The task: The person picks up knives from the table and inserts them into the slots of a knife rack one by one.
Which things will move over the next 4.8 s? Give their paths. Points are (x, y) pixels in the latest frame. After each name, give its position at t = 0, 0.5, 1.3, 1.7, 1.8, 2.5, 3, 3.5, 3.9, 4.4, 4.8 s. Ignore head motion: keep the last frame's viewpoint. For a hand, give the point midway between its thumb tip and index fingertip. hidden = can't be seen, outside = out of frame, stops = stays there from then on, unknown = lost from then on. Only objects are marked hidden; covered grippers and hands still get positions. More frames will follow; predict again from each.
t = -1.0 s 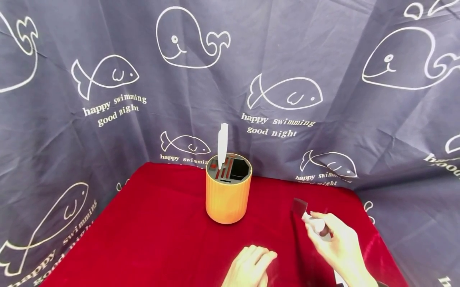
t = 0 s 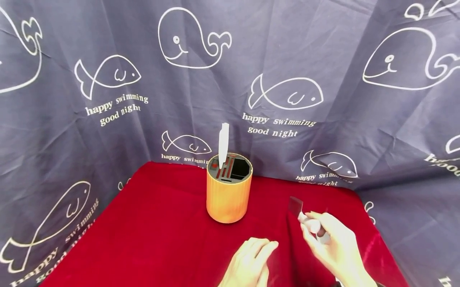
white-handled kitchen knife: (303, 217) (295, 219) (279, 225) (274, 227) (273, 227) (267, 228) (263, 229) (259, 232) (257, 234) (254, 238) (253, 239)
right hand: (305, 226) (296, 230) (280, 238) (276, 240) (276, 241) (271, 245) (266, 247) (263, 250) (260, 252) (259, 256) (256, 256)

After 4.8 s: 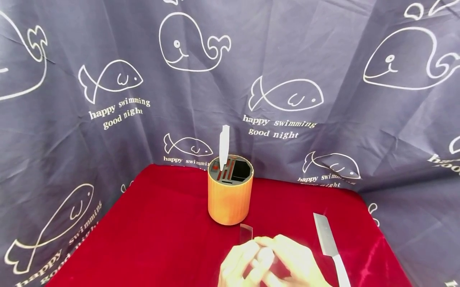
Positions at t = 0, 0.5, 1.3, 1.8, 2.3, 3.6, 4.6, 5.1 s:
white-handled kitchen knife: (253, 240) (241, 232) (236, 230) (232, 229) (229, 230) (228, 230) (223, 216) (220, 203)
left hand: (266, 262) (249, 247) (245, 245) (239, 248) (235, 249) (233, 246) (230, 239) (222, 227)
right hand: (256, 257) (262, 234) (252, 198) (246, 183) (241, 177) stops

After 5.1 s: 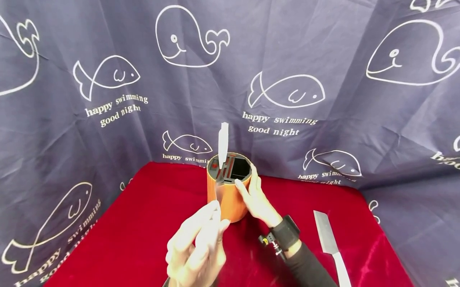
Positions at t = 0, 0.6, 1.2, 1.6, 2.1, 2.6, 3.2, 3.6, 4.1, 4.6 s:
white-handled kitchen knife: (217, 206) (218, 190) (215, 179) (216, 168) (219, 160) (221, 155) (220, 155) stops
left hand: (219, 231) (218, 210) (213, 195) (217, 185) (219, 175) (222, 166) (223, 163) (223, 161) (223, 160) (221, 157)

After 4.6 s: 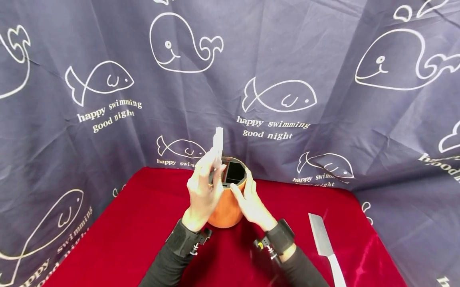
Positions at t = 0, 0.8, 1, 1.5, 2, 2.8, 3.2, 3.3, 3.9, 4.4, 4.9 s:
white-handled kitchen knife: (216, 155) (216, 154) (216, 154) (218, 156) (221, 157) (225, 154) (226, 154) (226, 153) (228, 152) (229, 151) (233, 151)
left hand: (216, 161) (214, 159) (214, 159) (216, 159) (220, 157) (225, 156) (227, 153) (227, 154) (228, 153) (229, 150) (231, 150)

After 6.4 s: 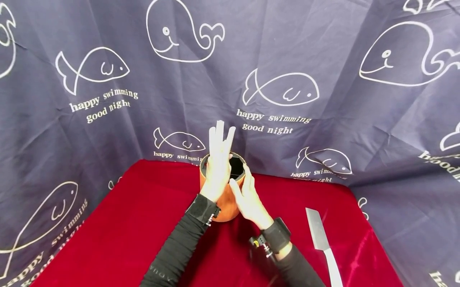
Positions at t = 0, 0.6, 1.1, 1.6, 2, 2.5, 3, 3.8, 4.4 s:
left hand: (226, 142) (226, 140) (226, 140) (225, 146) (227, 152) (227, 178) (229, 200) (235, 223) (243, 245)
right hand: (236, 174) (235, 174) (235, 174) (235, 173) (242, 173) (258, 186) (269, 198) (283, 210) (307, 212)

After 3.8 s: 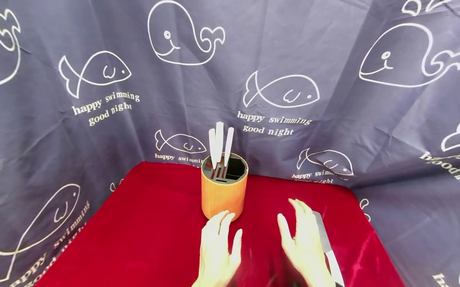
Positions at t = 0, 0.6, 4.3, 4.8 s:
white-handled broad-bladed knife: (326, 246) (326, 246) (330, 237) (332, 230)
left hand: (236, 225) (244, 246) outside outside
right hand: (284, 211) (308, 214) (344, 267) (348, 251)

